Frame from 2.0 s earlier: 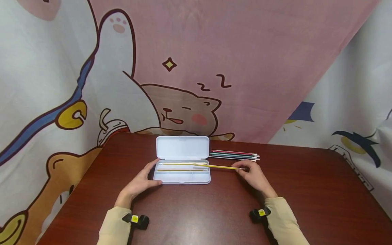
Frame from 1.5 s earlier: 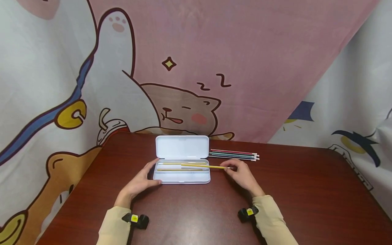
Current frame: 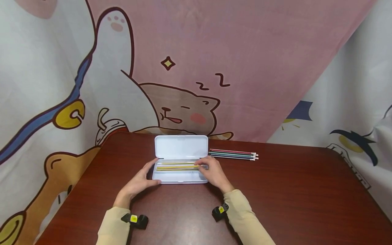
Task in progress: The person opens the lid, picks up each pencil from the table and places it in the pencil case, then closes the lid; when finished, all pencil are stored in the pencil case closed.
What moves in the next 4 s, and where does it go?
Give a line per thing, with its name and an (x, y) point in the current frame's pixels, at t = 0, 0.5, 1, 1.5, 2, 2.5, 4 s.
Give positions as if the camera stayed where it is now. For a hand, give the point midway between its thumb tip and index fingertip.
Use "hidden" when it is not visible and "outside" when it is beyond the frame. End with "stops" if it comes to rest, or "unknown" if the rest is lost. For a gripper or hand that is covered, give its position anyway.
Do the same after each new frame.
right hand: (201, 167) (206, 164) (220, 163) (234, 160) (247, 159) (253, 160) (256, 167)

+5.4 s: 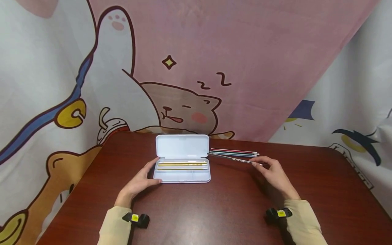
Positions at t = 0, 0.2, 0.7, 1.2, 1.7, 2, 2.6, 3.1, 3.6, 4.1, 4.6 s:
black and white striped pencil: (235, 159) (230, 160) (212, 164) (196, 165) (184, 164) stops
right hand: (256, 163) (251, 163) (233, 166) (217, 165) (203, 165) (202, 165) (210, 164) (226, 162) (244, 160) (256, 156) (256, 159)

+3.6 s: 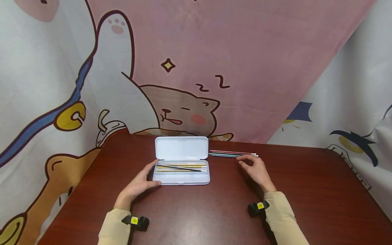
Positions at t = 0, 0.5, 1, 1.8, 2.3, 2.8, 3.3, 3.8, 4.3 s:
dark blue striped pencil: (235, 157) (235, 157) (236, 161) (237, 164) (238, 164) (234, 167) (226, 167) (215, 167) (206, 165)
right hand: (243, 161) (254, 158) (255, 161) (253, 164) (253, 167) (250, 170) (241, 170) (230, 169) (222, 167)

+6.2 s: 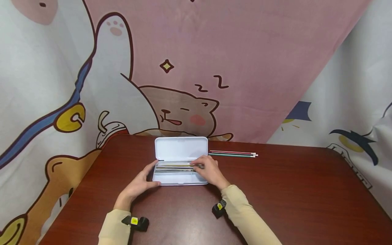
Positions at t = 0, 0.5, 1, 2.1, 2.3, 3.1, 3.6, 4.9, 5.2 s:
teal striped pencil: (232, 155) (232, 155) (232, 155) (232, 155) (232, 155) (233, 157) (234, 159) (231, 170) (226, 171)
right hand: (196, 167) (204, 165) (215, 165) (245, 159) (248, 158) (254, 160) (254, 163) (253, 172) (247, 172)

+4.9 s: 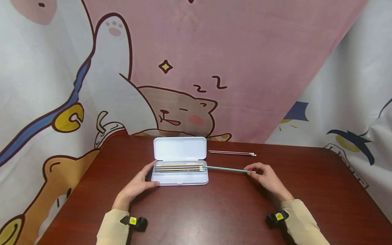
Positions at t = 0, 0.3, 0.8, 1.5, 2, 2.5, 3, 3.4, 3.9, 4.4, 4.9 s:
teal striped pencil: (229, 169) (224, 171) (212, 172) (197, 172) (186, 171) (181, 170) stops
right hand: (251, 172) (245, 172) (234, 172) (219, 172) (208, 171) (203, 170) (205, 168) (210, 168) (221, 166) (233, 162) (245, 159)

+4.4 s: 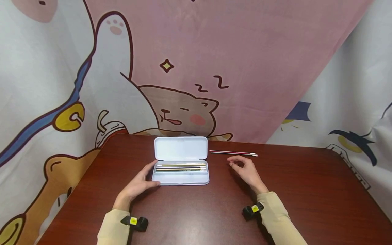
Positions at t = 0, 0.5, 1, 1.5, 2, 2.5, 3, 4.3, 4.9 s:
black and white striped pencil: (234, 154) (234, 154) (234, 154) (235, 154) (235, 156) (236, 159) (235, 162) (221, 164) (203, 166)
right hand: (234, 162) (246, 159) (255, 157) (258, 156) (257, 158) (256, 161) (257, 165) (243, 165) (225, 167)

